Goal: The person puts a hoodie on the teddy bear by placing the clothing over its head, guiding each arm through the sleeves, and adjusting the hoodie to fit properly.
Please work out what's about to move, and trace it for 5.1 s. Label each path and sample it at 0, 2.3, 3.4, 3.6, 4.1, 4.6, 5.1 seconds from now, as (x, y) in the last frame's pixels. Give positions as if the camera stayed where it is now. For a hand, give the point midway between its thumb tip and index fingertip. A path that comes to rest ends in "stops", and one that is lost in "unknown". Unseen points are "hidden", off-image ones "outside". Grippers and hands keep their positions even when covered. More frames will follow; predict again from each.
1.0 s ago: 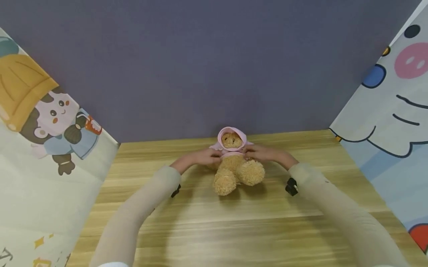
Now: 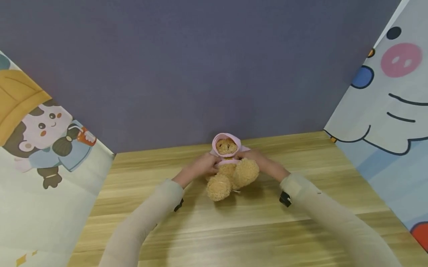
brown teddy bear: (229, 167) (233, 170) (232, 177) (232, 173) (231, 168) stops
small pink hoodie: (227, 149) (230, 153) (231, 139) (225, 136) (216, 142) (213, 144) (223, 139)
left hand: (219, 170) (227, 170) (233, 164) (234, 167) unknown
right hand: (238, 165) (241, 165) (242, 152) (237, 149) (231, 148) (229, 146) (231, 138)

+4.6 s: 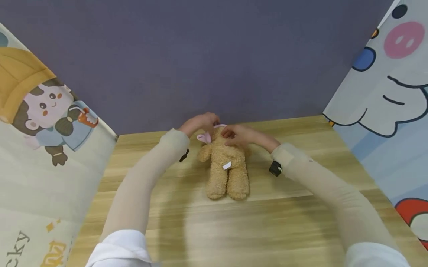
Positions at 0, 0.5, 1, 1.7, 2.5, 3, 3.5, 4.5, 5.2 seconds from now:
brown teddy bear: (227, 157) (225, 156) (225, 158) (223, 159) (227, 160) (226, 162) (213, 162) (224, 164) (231, 156)
small pink hoodie: (211, 133) (221, 128) (219, 129) (217, 130) (222, 130) (221, 132) (220, 132) (220, 136) (226, 130)
right hand: (226, 136) (230, 127) (224, 131) (221, 133) (228, 133) (223, 137) (221, 133) (227, 136) (231, 131)

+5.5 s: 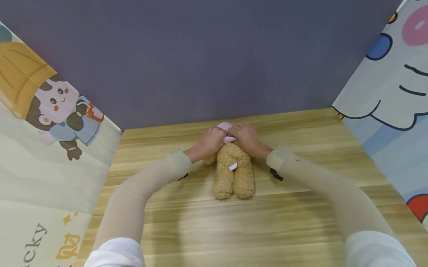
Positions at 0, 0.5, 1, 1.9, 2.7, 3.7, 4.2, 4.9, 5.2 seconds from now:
brown teddy bear: (232, 159) (232, 154) (233, 159) (230, 160) (225, 163) (223, 164) (222, 171) stops
small pink hoodie: (227, 132) (229, 125) (231, 131) (228, 132) (226, 135) (223, 140) (223, 144) (223, 149) (224, 149)
left hand: (225, 137) (225, 128) (226, 133) (222, 131) (220, 135) (218, 136) (215, 143) (220, 162) (219, 165)
right hand: (232, 137) (237, 128) (238, 132) (232, 134) (229, 136) (229, 134) (230, 144) (231, 156) (230, 166)

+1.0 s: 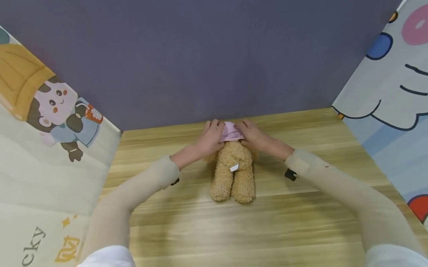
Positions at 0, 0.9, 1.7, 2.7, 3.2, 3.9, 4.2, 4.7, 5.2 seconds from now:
brown teddy bear: (233, 159) (230, 161) (225, 164) (223, 165) (222, 172) (222, 173) (223, 172) (224, 146) (224, 149)
small pink hoodie: (231, 132) (228, 133) (226, 135) (223, 141) (223, 145) (223, 150) (225, 150) (225, 130) (225, 136)
left hand: (226, 134) (222, 132) (220, 135) (218, 136) (216, 144) (220, 163) (219, 166) (218, 142) (219, 151)
right hand: (239, 133) (232, 134) (229, 137) (230, 135) (231, 145) (232, 157) (230, 167) (234, 141) (237, 152)

